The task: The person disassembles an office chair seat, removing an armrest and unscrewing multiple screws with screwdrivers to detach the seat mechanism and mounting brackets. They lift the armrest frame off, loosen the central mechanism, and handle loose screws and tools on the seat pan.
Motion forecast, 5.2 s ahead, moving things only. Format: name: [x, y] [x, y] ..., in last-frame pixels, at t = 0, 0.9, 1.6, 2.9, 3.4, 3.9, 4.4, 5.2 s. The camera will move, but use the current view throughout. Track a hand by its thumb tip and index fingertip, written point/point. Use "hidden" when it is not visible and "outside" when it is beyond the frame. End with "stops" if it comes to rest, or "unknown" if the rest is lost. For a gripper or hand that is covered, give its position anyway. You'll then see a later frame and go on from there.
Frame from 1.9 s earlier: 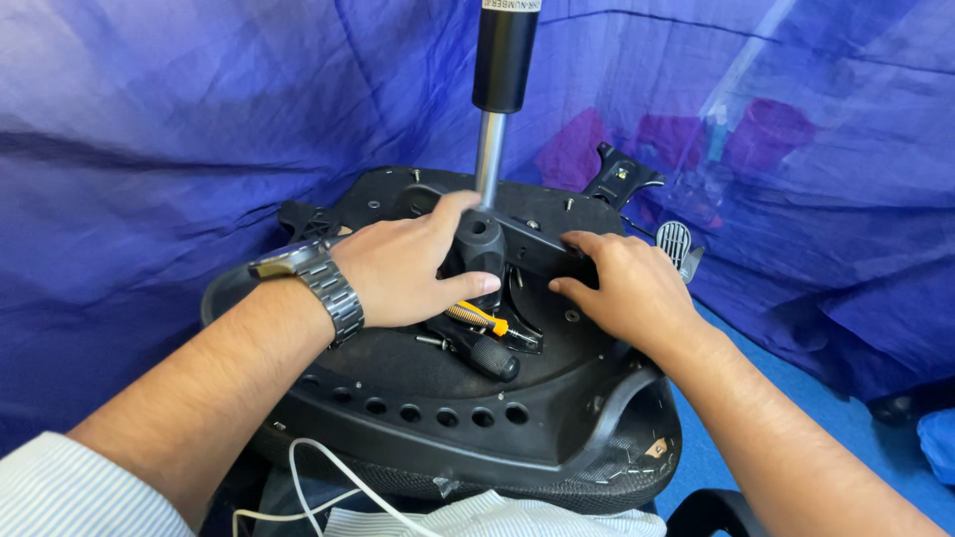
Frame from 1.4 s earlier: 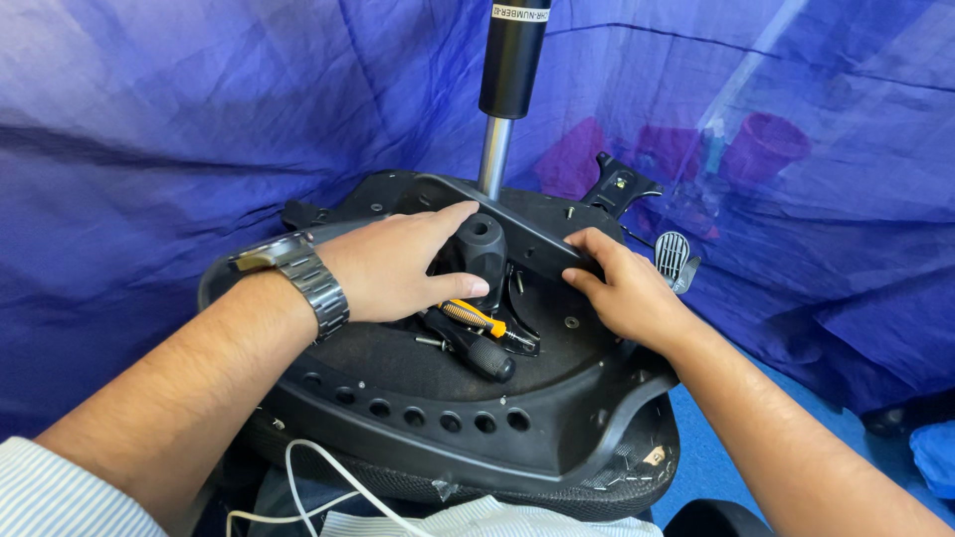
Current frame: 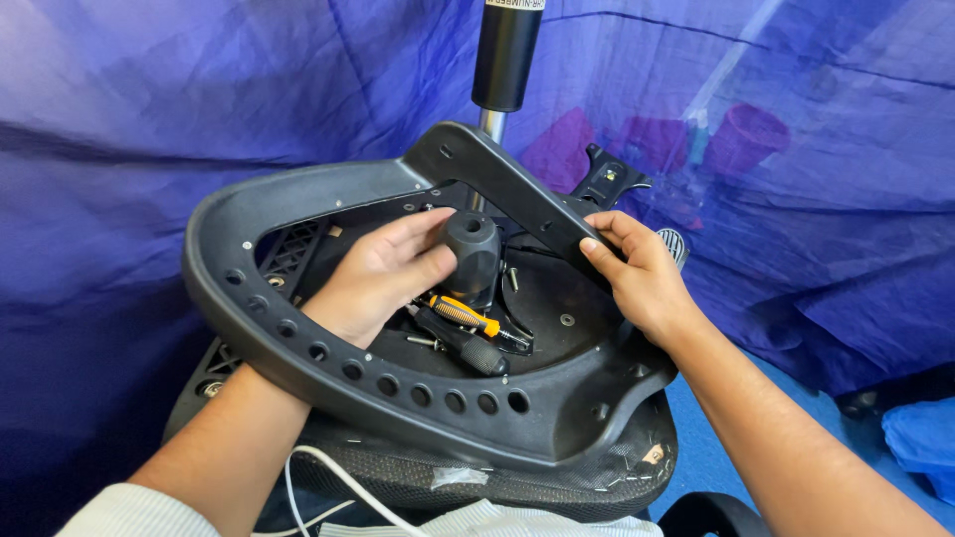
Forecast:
black plastic loop armrest: [540, 212] [621, 228] [656, 225] [760, 285] [871, 214] [776, 164] [822, 180] [711, 320]
left hand: [443, 261]/[450, 215] [493, 242]/[494, 221] [485, 219]/[480, 206] [488, 209]/[485, 201] [492, 211]/[489, 205] [488, 209]/[486, 204] [486, 211]/[484, 206] [499, 229]/[481, 207]
right hand: [584, 244]/[575, 233] [672, 275]/[660, 262] [691, 274]/[682, 259] [756, 317]/[753, 307] [775, 219]/[816, 207] [704, 195]/[754, 129] [750, 208]/[803, 155] [687, 309]/[691, 285]

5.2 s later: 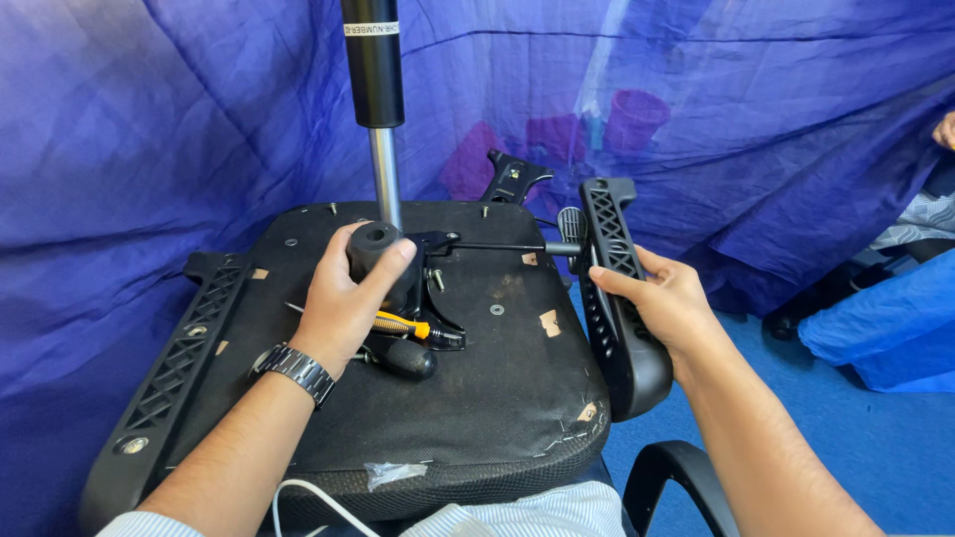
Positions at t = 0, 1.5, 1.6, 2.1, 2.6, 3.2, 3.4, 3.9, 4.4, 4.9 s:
black plastic loop armrest: [621, 283] [589, 346] [573, 344] [573, 350] [570, 345] [571, 342] [569, 340] [570, 337] [573, 338] [572, 315]
right hand: [596, 279]/[599, 256] [546, 320]/[570, 335] [525, 325]/[566, 305] [535, 343]/[557, 292] [551, 309]/[563, 289] [550, 303]/[569, 283] [550, 313]/[558, 290] [556, 303]/[556, 284] [560, 298]/[566, 300] [553, 287]/[539, 281]

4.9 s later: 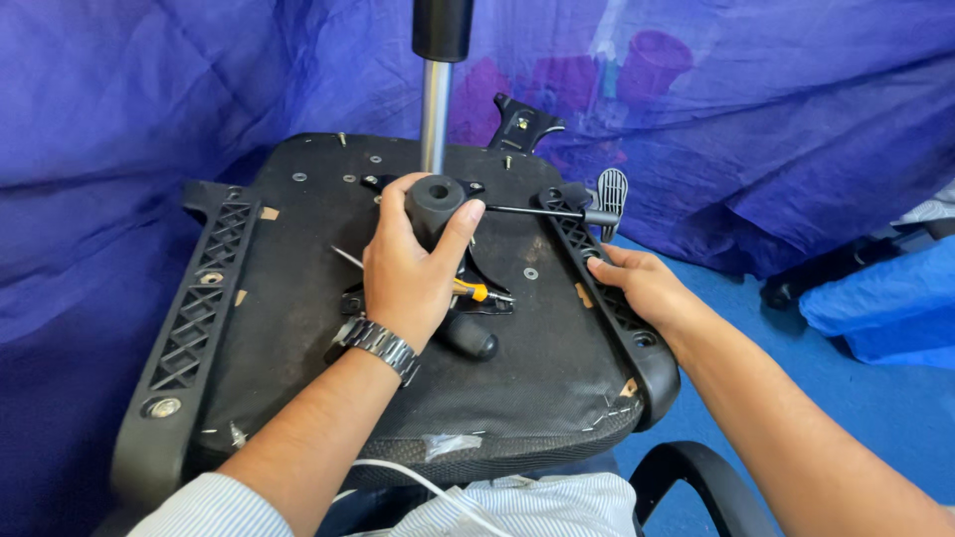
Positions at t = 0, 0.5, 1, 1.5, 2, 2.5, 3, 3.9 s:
black plastic loop armrest: [606, 295] [609, 308] [597, 313] [596, 314] [602, 307] [590, 312] [604, 313] [609, 306]
right hand: [592, 265]/[573, 257] [561, 301]/[601, 253] [560, 298]/[590, 247] [574, 296]/[602, 257] [566, 300]/[591, 248] [584, 296]/[612, 254] [599, 273]/[611, 255] [607, 273]/[594, 254]

